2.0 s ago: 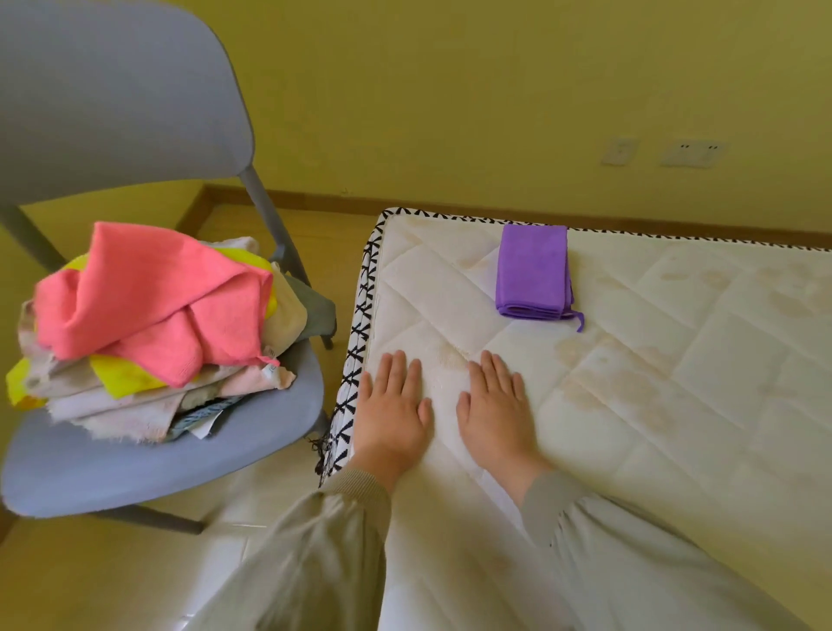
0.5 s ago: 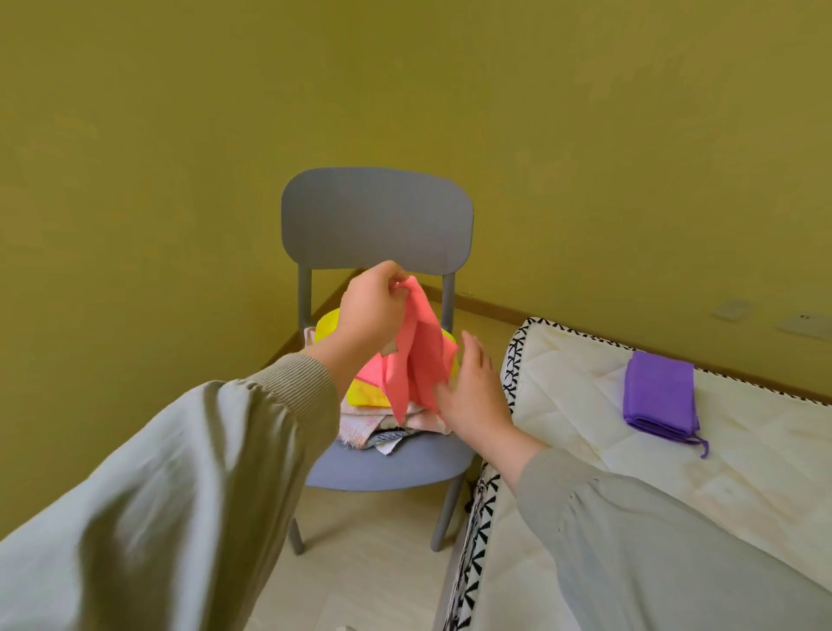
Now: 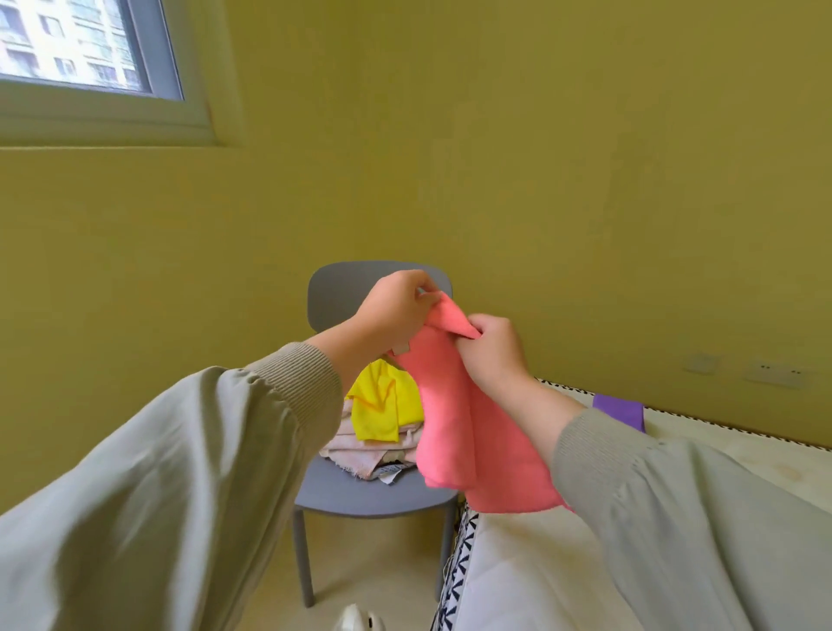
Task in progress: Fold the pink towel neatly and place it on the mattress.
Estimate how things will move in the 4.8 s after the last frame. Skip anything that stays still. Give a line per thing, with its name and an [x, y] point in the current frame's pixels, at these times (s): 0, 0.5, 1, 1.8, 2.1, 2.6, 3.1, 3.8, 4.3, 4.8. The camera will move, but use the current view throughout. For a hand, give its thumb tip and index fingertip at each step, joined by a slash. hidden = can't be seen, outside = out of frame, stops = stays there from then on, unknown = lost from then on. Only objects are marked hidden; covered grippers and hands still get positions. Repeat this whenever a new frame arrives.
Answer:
pink towel: [471, 423] [475, 445] [440, 417] [478, 443] [466, 434] [392, 452] [415, 455] [430, 435] [462, 448] [493, 427]
left hand: [437, 288]/[434, 295] [395, 311]/[410, 296] [415, 281]/[415, 290] [455, 314]/[450, 330] [449, 277]/[445, 299] [426, 274]/[438, 282] [404, 286]/[411, 297] [424, 321]/[416, 334] [440, 388]/[430, 391] [377, 363]/[366, 385]
right hand: [465, 340]/[469, 347] [451, 320]/[473, 339] [454, 317]/[462, 329] [485, 279]/[492, 300] [489, 291]/[514, 282] [438, 317]/[449, 312] [434, 329]/[442, 327] [467, 295]/[468, 307] [507, 299]/[513, 321] [599, 328]/[599, 338]

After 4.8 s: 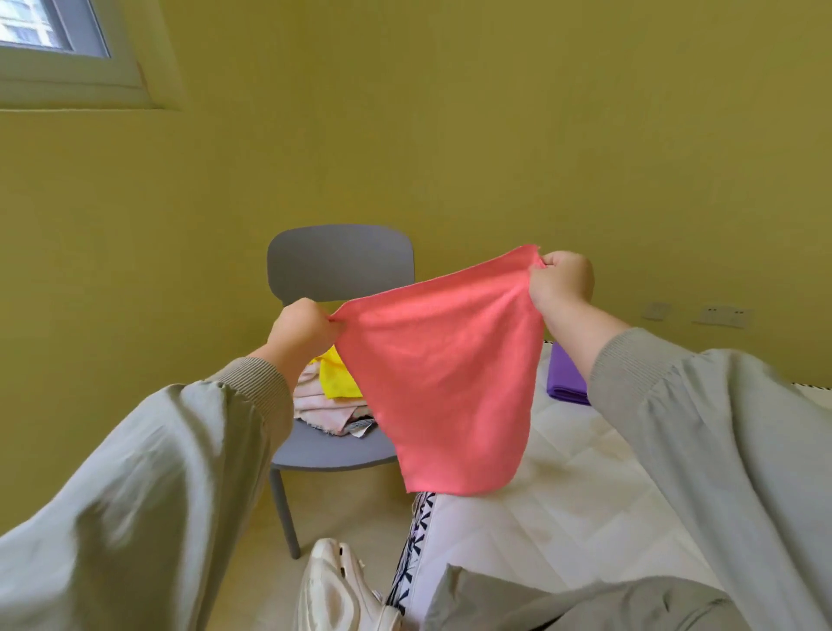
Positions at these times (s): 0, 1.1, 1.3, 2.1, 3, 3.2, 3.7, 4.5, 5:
pink towel: [449, 371] [510, 369] [504, 415] [505, 483] [499, 472] [500, 470] [508, 474] [513, 472] [503, 443]
left hand: [334, 319]/[323, 337] [428, 381]/[439, 382] [427, 433]/[429, 437] [418, 442]/[427, 450] [426, 417]/[426, 419] [432, 421]/[433, 406] [502, 461]/[495, 438] [495, 466]/[493, 438] [514, 399]/[521, 389]
right hand: [538, 270]/[536, 278] [603, 393]/[594, 398] [585, 462]/[584, 471] [593, 471]/[588, 476] [571, 436]/[567, 436] [570, 433]/[567, 435] [531, 453]/[539, 434] [560, 442]/[562, 446] [525, 407]/[527, 405]

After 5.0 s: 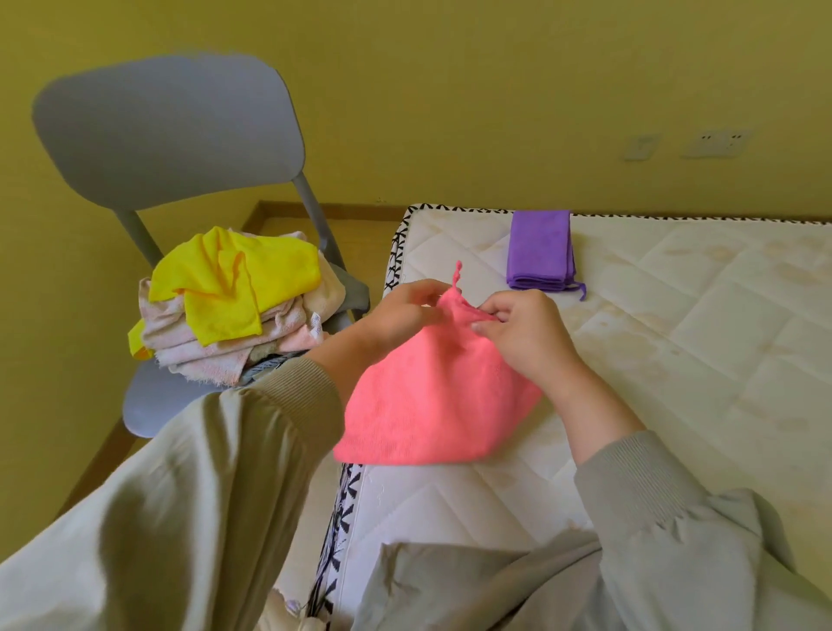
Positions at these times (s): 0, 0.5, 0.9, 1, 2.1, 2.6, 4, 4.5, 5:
pink towel: [439, 384] [431, 357] [467, 346] [471, 360] [471, 429] [470, 429] [471, 390] stops
left hand: [452, 318]/[463, 298] [398, 261]/[385, 289] [407, 269]/[418, 282] [403, 272]/[421, 282] [441, 404]/[427, 369] [406, 351]/[395, 351] [411, 409]/[399, 385] [411, 414]/[400, 376] [430, 370]/[441, 335]
right hand: [469, 326]/[470, 326] [513, 362]/[529, 368] [546, 268]/[548, 288] [542, 253]/[545, 269] [531, 368]/[552, 351] [514, 345]/[536, 350] [525, 411]/[529, 410] [536, 413]/[543, 410] [493, 351]/[490, 309]

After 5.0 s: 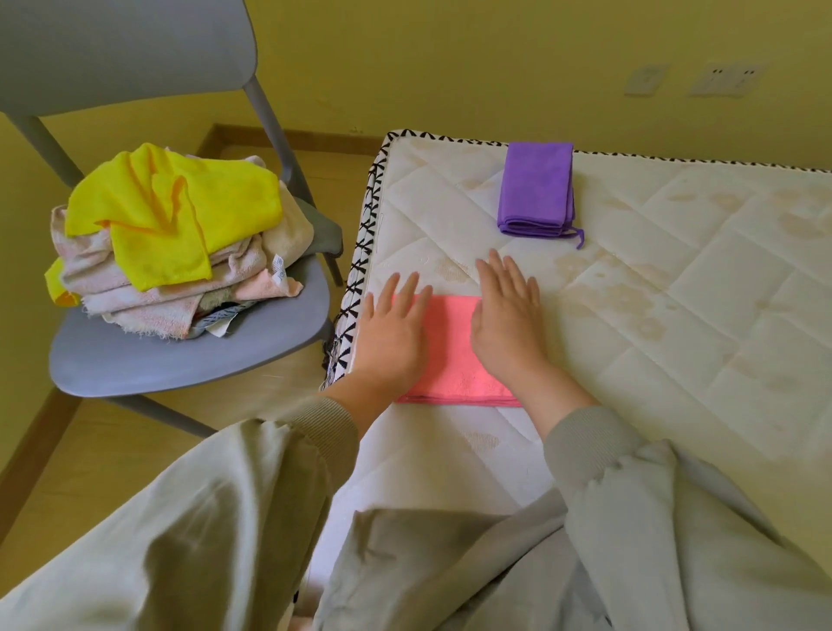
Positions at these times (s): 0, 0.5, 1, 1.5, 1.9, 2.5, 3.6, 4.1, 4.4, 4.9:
pink towel: [451, 349] [461, 351] [455, 349] [447, 336] [465, 355] [438, 377] [437, 334] [437, 349] [437, 360] [432, 362]
left hand: [411, 324]/[423, 284] [438, 337]/[428, 298] [410, 337]/[389, 314] [433, 387]/[426, 389] [374, 351]/[377, 370] [387, 387]/[382, 386] [391, 328]/[392, 324] [374, 331]/[388, 327] [376, 324]/[368, 335] [383, 358]/[365, 329]
right hand: [482, 303]/[480, 256] [490, 333]/[504, 299] [507, 329]/[535, 327] [508, 288]/[503, 252] [519, 340]/[521, 352] [479, 362]/[496, 356] [485, 331]/[477, 318] [483, 316]/[476, 318] [477, 289]/[467, 318] [469, 349]/[483, 356]

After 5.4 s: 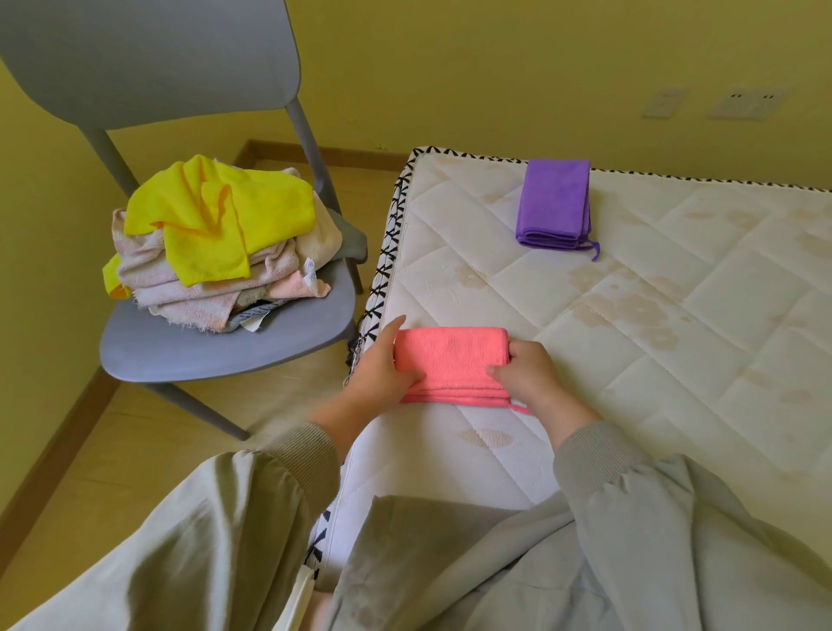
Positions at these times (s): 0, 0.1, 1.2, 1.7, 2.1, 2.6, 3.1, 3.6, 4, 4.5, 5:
pink towel: [451, 364] [453, 366] [448, 366] [454, 367] [464, 360] [558, 270] [547, 279] [613, 144] [554, 188] [548, 170] [555, 192]
left hand: [415, 370]/[403, 313] [414, 374]/[407, 316] [436, 374]/[432, 329] [428, 375]/[407, 327] [430, 356]/[420, 310] [477, 319]/[471, 284] [466, 301]/[448, 267] [471, 277]/[454, 247] stops
right hand: [489, 368]/[486, 360] [494, 374]/[490, 367] [457, 367]/[462, 329] [477, 335]/[516, 306] [478, 351]/[474, 344] [568, 301]/[561, 284] [551, 295]/[560, 303] [626, 155]/[637, 146] [554, 233]/[543, 198] [525, 169]/[550, 155] [534, 192]/[557, 171]

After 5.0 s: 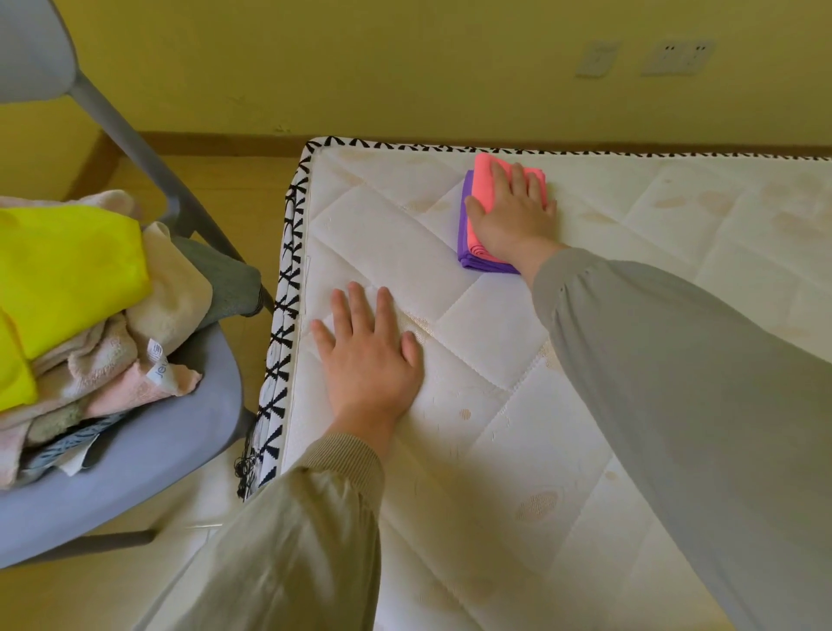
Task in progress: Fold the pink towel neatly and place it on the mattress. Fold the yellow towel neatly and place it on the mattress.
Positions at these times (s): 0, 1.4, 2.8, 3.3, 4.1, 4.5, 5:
pink towel: [501, 195] [512, 225] stops
yellow towel: [55, 284] [55, 284] [17, 328] outside hidden outside hidden
left hand: [404, 330]/[378, 285] outside unknown
right hand: [473, 196]/[498, 163] [122, 350]/[150, 275] unknown

